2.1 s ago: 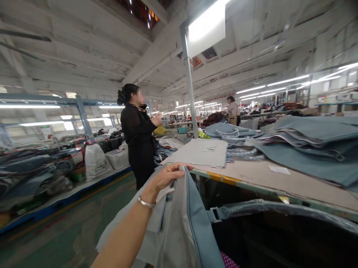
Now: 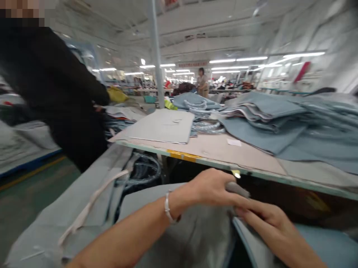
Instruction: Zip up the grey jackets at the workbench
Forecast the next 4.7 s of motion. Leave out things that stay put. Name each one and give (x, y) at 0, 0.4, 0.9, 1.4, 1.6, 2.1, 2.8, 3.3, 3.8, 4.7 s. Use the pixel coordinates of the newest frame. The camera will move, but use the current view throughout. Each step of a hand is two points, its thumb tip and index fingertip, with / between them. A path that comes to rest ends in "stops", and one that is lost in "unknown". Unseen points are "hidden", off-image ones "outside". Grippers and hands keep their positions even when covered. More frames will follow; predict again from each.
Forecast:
grey and blue zippered fabric piece: (210, 237) (235, 231) (233, 208) (228, 209) (230, 205) (230, 193) (231, 192) stops
left hand: (252, 208)/(233, 200) (254, 198)/(241, 200) (237, 171)/(232, 176) (236, 179)/(234, 184) (239, 180)/(230, 186) (237, 174)/(229, 177) (237, 177)/(230, 179) (237, 176)/(233, 178) (238, 176)/(235, 177) (239, 170)/(231, 176)
right hand: (238, 212)/(233, 218) (261, 221)/(260, 227) (272, 189)/(274, 202) (255, 182)/(262, 197) (253, 178)/(258, 192) (250, 175)/(255, 185) (247, 177)/(252, 184) stops

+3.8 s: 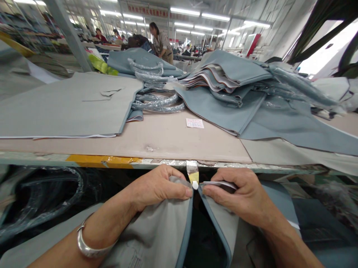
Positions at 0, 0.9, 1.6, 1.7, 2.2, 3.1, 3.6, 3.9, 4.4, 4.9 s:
grey and blue zippered fabric piece: (185, 227) (185, 230) (187, 230) (188, 230) (189, 227) (190, 217) (190, 215) (191, 216) (191, 216) (189, 219)
left hand: (195, 194)/(191, 194) (196, 184)/(185, 191) (196, 190)/(189, 196) (198, 188)/(188, 194) (202, 186)/(190, 192) (196, 178)/(187, 185) (196, 179)/(189, 186) (202, 187)/(190, 190) (197, 190)/(187, 192) (195, 196)/(189, 196)
right hand: (205, 186)/(213, 195) (206, 186)/(212, 195) (206, 187)/(210, 192) (206, 187)/(209, 192) (204, 183)/(209, 191) (203, 175)/(208, 187) (203, 176)/(207, 188) (203, 185)/(209, 193) (203, 189)/(212, 195) (203, 193)/(214, 197)

